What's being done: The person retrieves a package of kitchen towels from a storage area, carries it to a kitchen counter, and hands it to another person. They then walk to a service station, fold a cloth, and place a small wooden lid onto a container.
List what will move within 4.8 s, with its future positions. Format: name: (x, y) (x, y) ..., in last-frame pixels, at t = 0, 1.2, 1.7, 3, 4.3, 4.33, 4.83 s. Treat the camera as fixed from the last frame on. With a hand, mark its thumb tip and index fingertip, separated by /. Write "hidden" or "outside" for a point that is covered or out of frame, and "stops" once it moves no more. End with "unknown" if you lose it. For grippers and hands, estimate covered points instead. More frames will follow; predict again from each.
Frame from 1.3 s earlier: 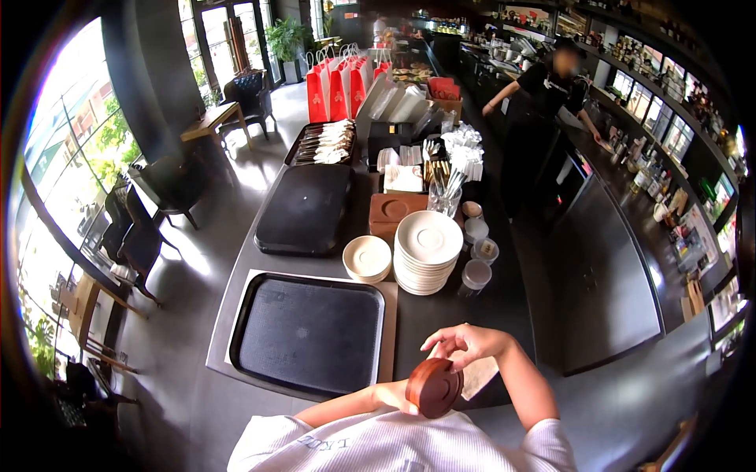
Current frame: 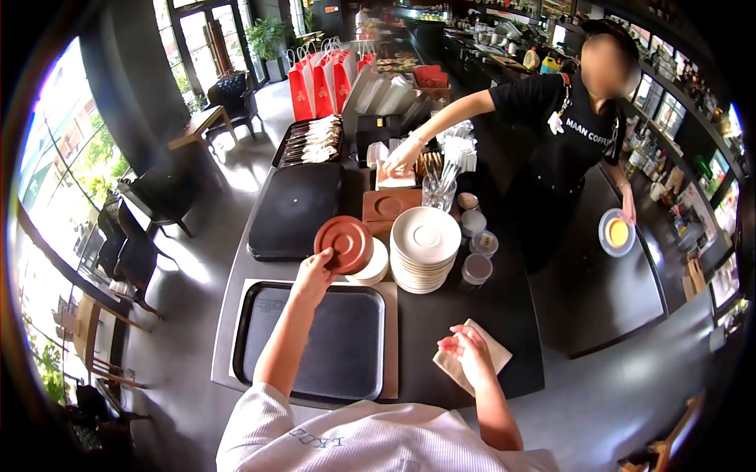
round brown wooden lid: (344, 244) (388, 201) stops
left hand: (329, 249)/(331, 259) (382, 194)/(374, 202) (380, 198)/(360, 198) (524, 392)/(534, 384) (537, 394)/(537, 386) (537, 397)/(539, 390) (382, 216)/(355, 184)
right hand: (461, 332)/(452, 332) (431, 354)/(425, 355) (435, 352)/(428, 350) (513, 291)/(517, 286) stops

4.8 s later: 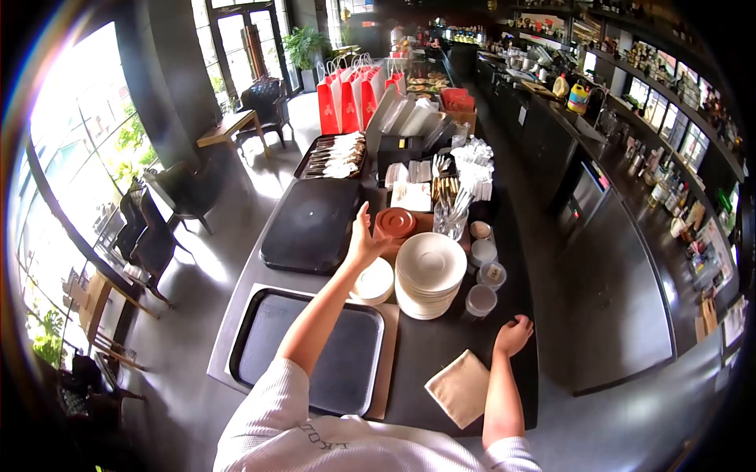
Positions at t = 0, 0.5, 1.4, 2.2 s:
left hand: (389, 239)/(366, 205) (405, 242)/(373, 201) stops

